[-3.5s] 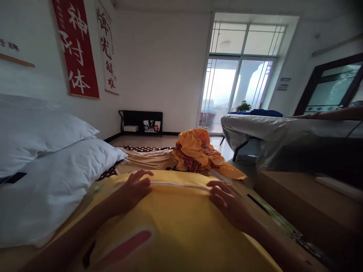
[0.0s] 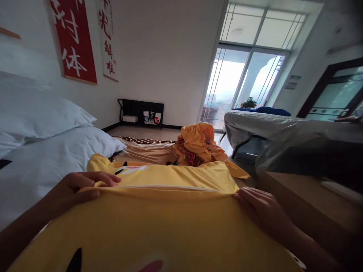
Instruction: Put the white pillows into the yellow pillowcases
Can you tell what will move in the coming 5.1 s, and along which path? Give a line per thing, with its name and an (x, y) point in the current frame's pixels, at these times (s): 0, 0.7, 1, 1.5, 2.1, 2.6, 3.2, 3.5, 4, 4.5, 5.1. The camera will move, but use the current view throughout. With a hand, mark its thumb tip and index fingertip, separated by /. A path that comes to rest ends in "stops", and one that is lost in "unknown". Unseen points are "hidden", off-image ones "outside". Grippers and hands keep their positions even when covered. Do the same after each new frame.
pillow in yellow cartoon pillowcase: (164, 221) (166, 235) (172, 220) (172, 228) (178, 234) (174, 229) (167, 228) (165, 228) (166, 224) stops
left hand: (101, 189)/(88, 205) (115, 198)/(101, 209) unknown
right hand: (234, 195)/(239, 204) (222, 212)/(229, 222) (227, 190)/(239, 198) (212, 207)/(221, 218) (220, 212)/(221, 215) (188, 232)/(177, 212) (169, 228)/(165, 209) (138, 238)/(140, 225) (110, 232)/(119, 217) (92, 231)/(94, 230) (99, 219)/(100, 224)

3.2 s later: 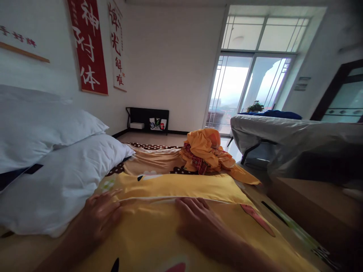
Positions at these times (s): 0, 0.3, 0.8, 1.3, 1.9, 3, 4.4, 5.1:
pillow in yellow cartoon pillowcase: (179, 228) (177, 229) (178, 225) (177, 225) (177, 225) (177, 225) (181, 229) (184, 237)
left hand: (119, 213)/(122, 207) (111, 212)/(122, 199) (116, 212)/(118, 213) (108, 211)/(109, 215) (108, 212)/(110, 216) (104, 207)/(105, 215) (168, 218)/(173, 223) (162, 233)/(167, 239)
right hand: (181, 228)/(176, 210) (153, 235)/(154, 225) (128, 229)/(134, 216) (114, 226)/(115, 226) (118, 217)/(119, 221) (128, 207)/(127, 212) (188, 219)/(192, 232) (213, 229)/(217, 245)

